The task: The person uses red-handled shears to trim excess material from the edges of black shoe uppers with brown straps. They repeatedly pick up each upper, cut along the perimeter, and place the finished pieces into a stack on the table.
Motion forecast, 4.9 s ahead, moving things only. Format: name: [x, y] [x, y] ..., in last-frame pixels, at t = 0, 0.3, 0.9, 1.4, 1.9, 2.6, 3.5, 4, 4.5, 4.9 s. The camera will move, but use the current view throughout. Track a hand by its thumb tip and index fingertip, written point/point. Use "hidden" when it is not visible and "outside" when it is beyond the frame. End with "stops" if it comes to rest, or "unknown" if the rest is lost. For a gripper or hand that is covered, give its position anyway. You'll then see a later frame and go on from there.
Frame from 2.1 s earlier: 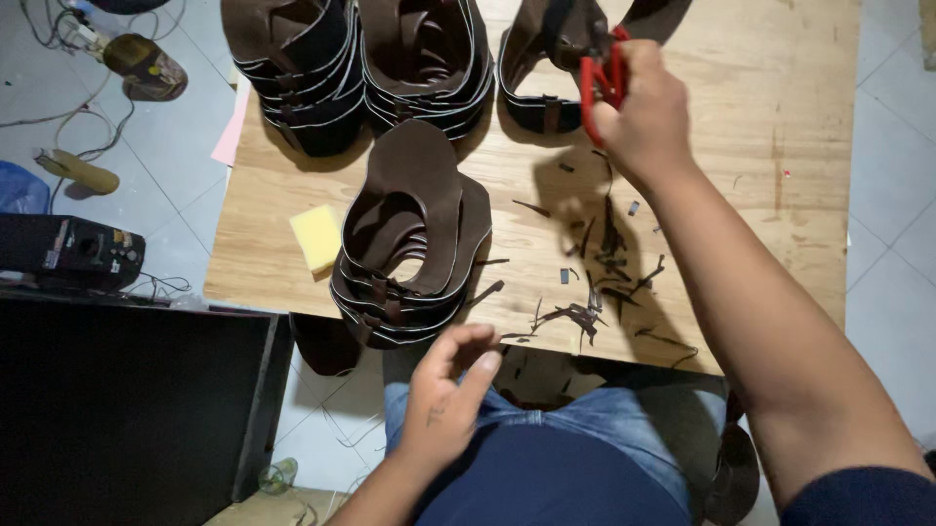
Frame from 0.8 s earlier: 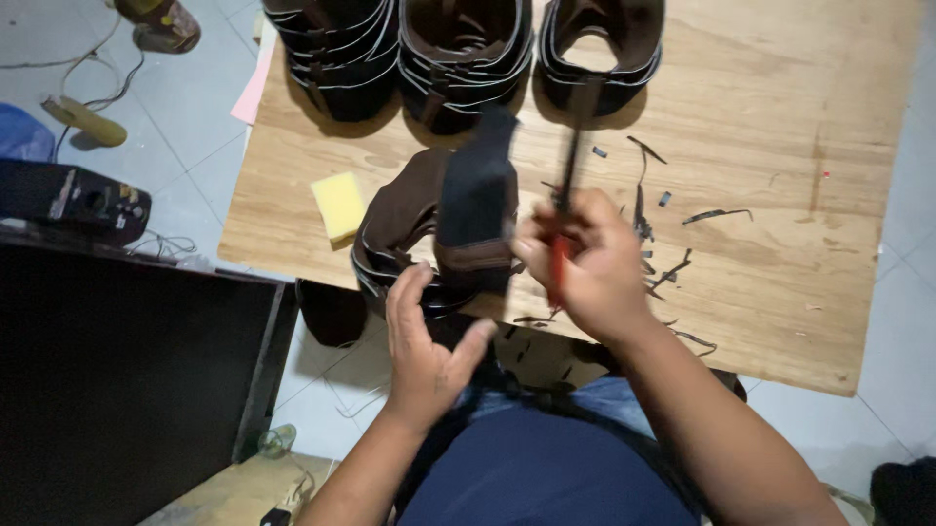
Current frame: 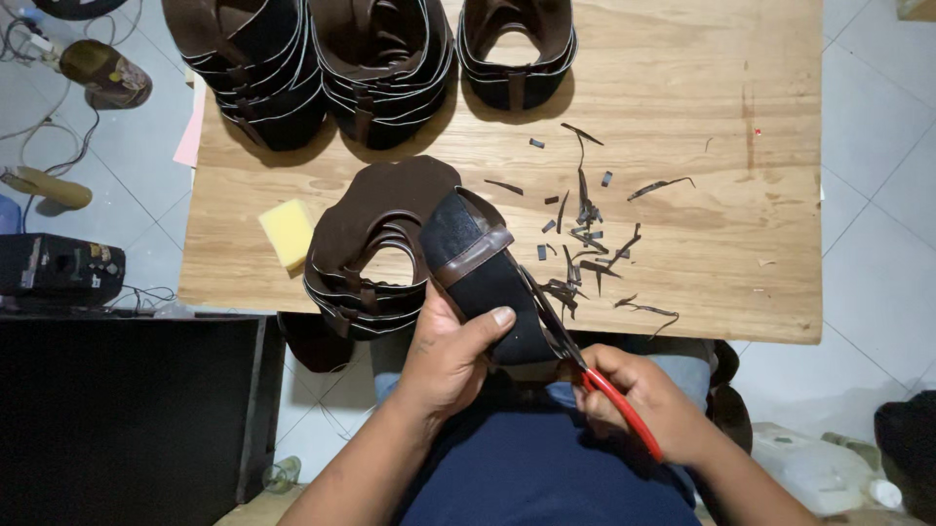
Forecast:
red-handled shears: [582, 368] [579, 365] [575, 368] [573, 370] [626, 314] [565, 351] [578, 372] [568, 366] stops
black shoe upper with brown strap: [480, 273] [474, 269] [469, 260] [472, 269] [471, 264] [492, 265] [453, 259] [478, 279] [485, 284] [489, 294]
left hand: [510, 316]/[487, 251] [508, 308]/[477, 245] [489, 302]/[469, 240] [494, 309]/[473, 249] [478, 299]/[474, 256] [527, 315]/[525, 291] [467, 280]/[455, 249] [491, 302]/[483, 263] [501, 300]/[487, 260] [509, 306]/[483, 249]
right hand: [584, 399]/[577, 388] [578, 393]/[564, 380] [576, 395]/[562, 388] [574, 391]/[567, 397] [602, 344]/[597, 334] [539, 367]/[557, 333] [582, 404]/[579, 396] [572, 390]/[555, 392] [574, 387]/[558, 391] [568, 390]/[554, 384]

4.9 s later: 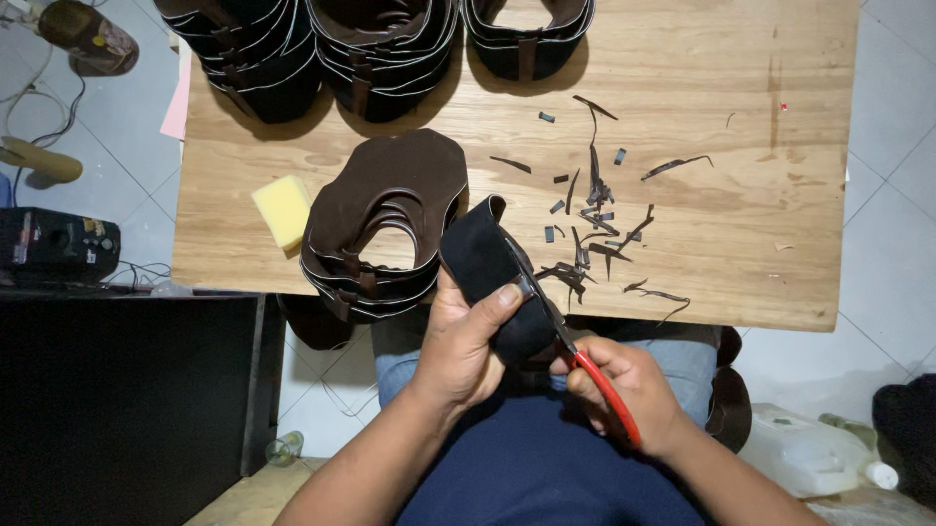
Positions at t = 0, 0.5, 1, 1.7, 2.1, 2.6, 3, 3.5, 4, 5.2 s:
red-handled shears: [575, 351] [581, 328] [585, 342] [681, 171] outside [455, 215] [426, 261] [584, 197] [651, 289] [590, 360]
black shoe upper with brown strap: [494, 281] [506, 283] [495, 267] [559, 126] outside outside stops
black shoe upper with brown strap: [383, 207] [383, 207] [383, 207] [383, 207] [383, 207] [383, 207] [370, 224] [428, 194] [476, 268] [498, 261]
left hand: [515, 293]/[487, 233] [527, 305]/[503, 238] [519, 287]/[507, 229] [518, 321]/[491, 256] [437, 344]/[432, 317] [416, 308]/[397, 281] [423, 310]/[403, 286] [448, 301]/[421, 266] [508, 303]/[519, 260] [530, 305]/[519, 236]
right hand: [573, 376]/[558, 370] [570, 354]/[565, 352] [576, 378]/[574, 354] [609, 213]/[650, 184] [541, 19]/outside [451, 229]/[457, 199] [453, 278]/[448, 245] [519, 235]/[536, 216] [614, 339]/[617, 283] [583, 382]/[575, 374]

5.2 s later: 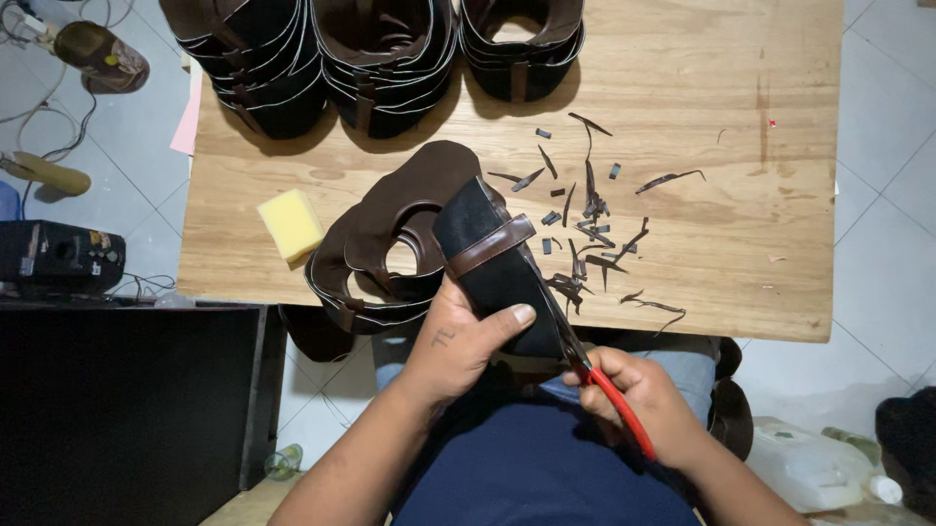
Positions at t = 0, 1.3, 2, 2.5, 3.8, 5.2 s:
red-handled shears: [588, 370] [586, 371] [594, 357] [668, 321] [576, 361] [580, 362]
black shoe upper with brown strap: [493, 267] [493, 269] [497, 279] [528, 262] [488, 275] [497, 287]
left hand: [528, 314]/[517, 247] [511, 306]/[508, 257] [489, 291]/[491, 247] [553, 324]/[551, 278] [504, 294]/[497, 256] [524, 309]/[491, 238]
right hand: [582, 392]/[574, 384] [596, 382]/[569, 396] [595, 372]/[569, 370] [585, 339]/[614, 309] [565, 384]/[566, 377] [571, 388]/[564, 383]

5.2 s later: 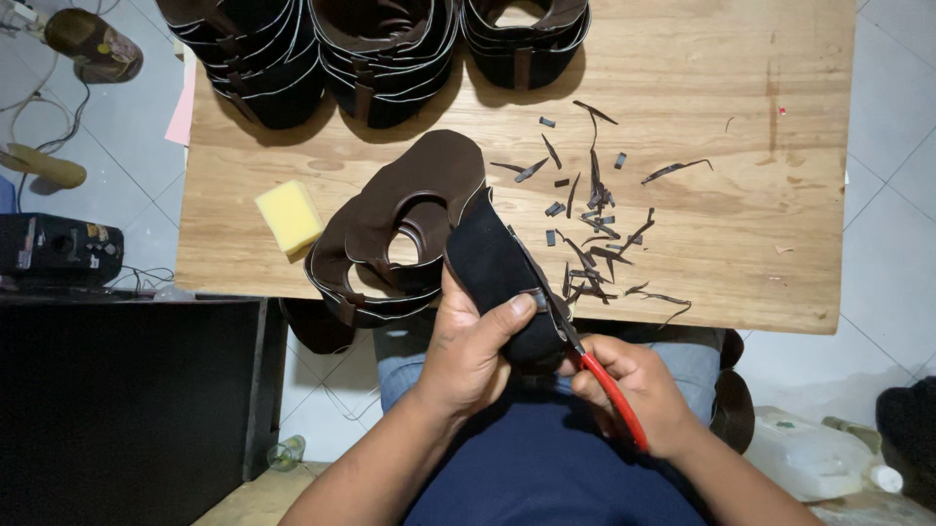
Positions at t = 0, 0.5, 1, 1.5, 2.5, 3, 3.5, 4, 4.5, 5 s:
red-handled shears: [584, 355] [596, 331] [591, 351] [682, 303] [523, 123] [569, 210] [592, 348] [590, 363] stops
black shoe upper with brown strap: [500, 281] [510, 282] [507, 276] [541, 253] [526, 4] stops
black shoe upper with brown strap: [414, 205] [414, 205] [414, 205] [414, 205] [414, 205] [440, 163] [470, 278] [470, 271] [471, 275] [482, 285]
left hand: [528, 303]/[494, 230] [529, 306]/[504, 229] [528, 294]/[502, 227] [571, 350]/[575, 299] outside/[651, 508] [520, 326]/[493, 288] [510, 308]/[502, 269] [512, 303]/[489, 243] [519, 322]/[513, 272] [521, 337]/[518, 279]
right hand: [575, 381]/[568, 375] [580, 360]/[576, 349] [578, 386]/[580, 367] [610, 355]/[630, 313] [522, 148]/[516, 114] [521, 258]/[540, 210] [589, 376]/[576, 354] [594, 393]/[576, 387] [590, 392]/[572, 389] [593, 390]/[574, 396]

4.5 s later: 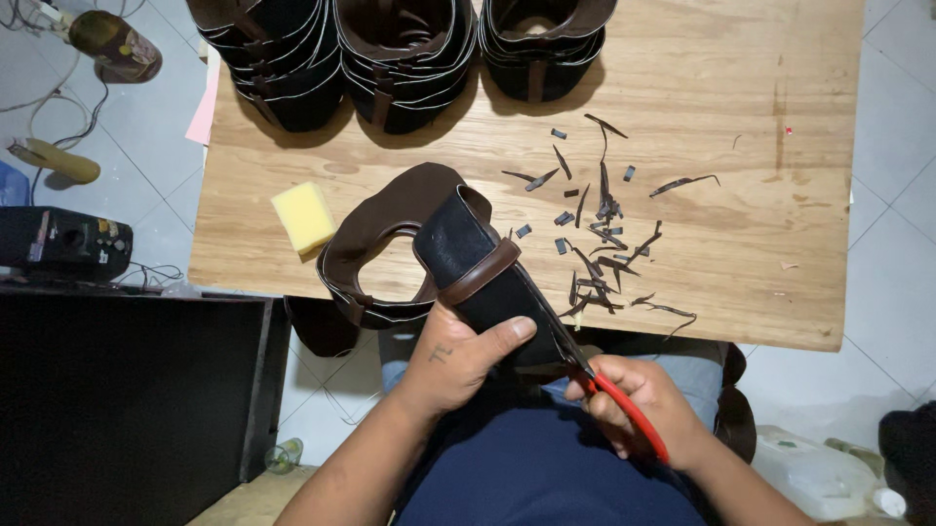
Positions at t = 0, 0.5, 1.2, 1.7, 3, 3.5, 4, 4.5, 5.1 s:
red-handled shears: [592, 374] [592, 378] [687, 295] [586, 362] [588, 373] [581, 374] [594, 359] [589, 362] [681, 86]
black shoe upper with brown strap: [483, 278] [492, 288] [525, 266] [499, 266] [506, 301] [507, 295] [513, 290] [504, 285] [596, 34]
left hand: [527, 326]/[521, 278] [529, 341]/[526, 285] [542, 338]/[566, 298] [541, 308]/[541, 285] [529, 306]/[512, 258] [532, 315]/[513, 248] [529, 304]/[514, 247] [524, 302]/[513, 248] [482, 314]/[457, 274]
right hand: [594, 400]/[575, 397] [597, 398]/[577, 404] [598, 338]/[622, 299] [572, 370]/[577, 331] [582, 395]/[567, 394] [580, 398]/[566, 395] [580, 385]/[573, 370] [576, 390]/[577, 371] [630, 123]/[663, 97]

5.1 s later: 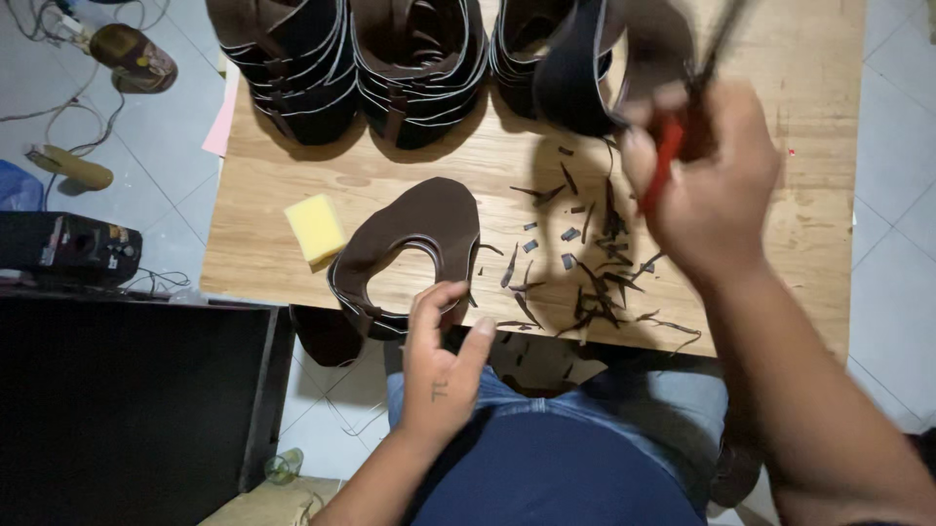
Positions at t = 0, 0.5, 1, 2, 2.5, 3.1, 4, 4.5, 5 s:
red-handled shears: [687, 110] [548, 76] [464, 274] [591, 386] [593, 392] [588, 392] [614, 350] [699, 316] [637, 349]
black shoe upper with brown strap: [607, 61] [559, 23] [556, 45] stops
black shoe upper with brown strap: [407, 251] [407, 251] [411, 242] [481, 279] [482, 282] [494, 286] [509, 291] [537, 282] [518, 292]
left hand: [489, 326]/[465, 287] [409, 331]/[361, 307] [413, 324]/[376, 296] [511, 311]/[500, 266] [512, 315]/[497, 265] [521, 325]/[507, 274] [480, 301]/[491, 261] [553, 356]/[556, 292] [544, 325]/[534, 274]
right hand: [637, 143]/[670, 120] [546, 114]/[549, 81] [469, 296]/[471, 266] [587, 411]/[577, 405] [597, 415]/[571, 415] [598, 414]/[568, 417] [593, 387]/[588, 372] [605, 342]/[636, 310] [577, 365]/[602, 324]

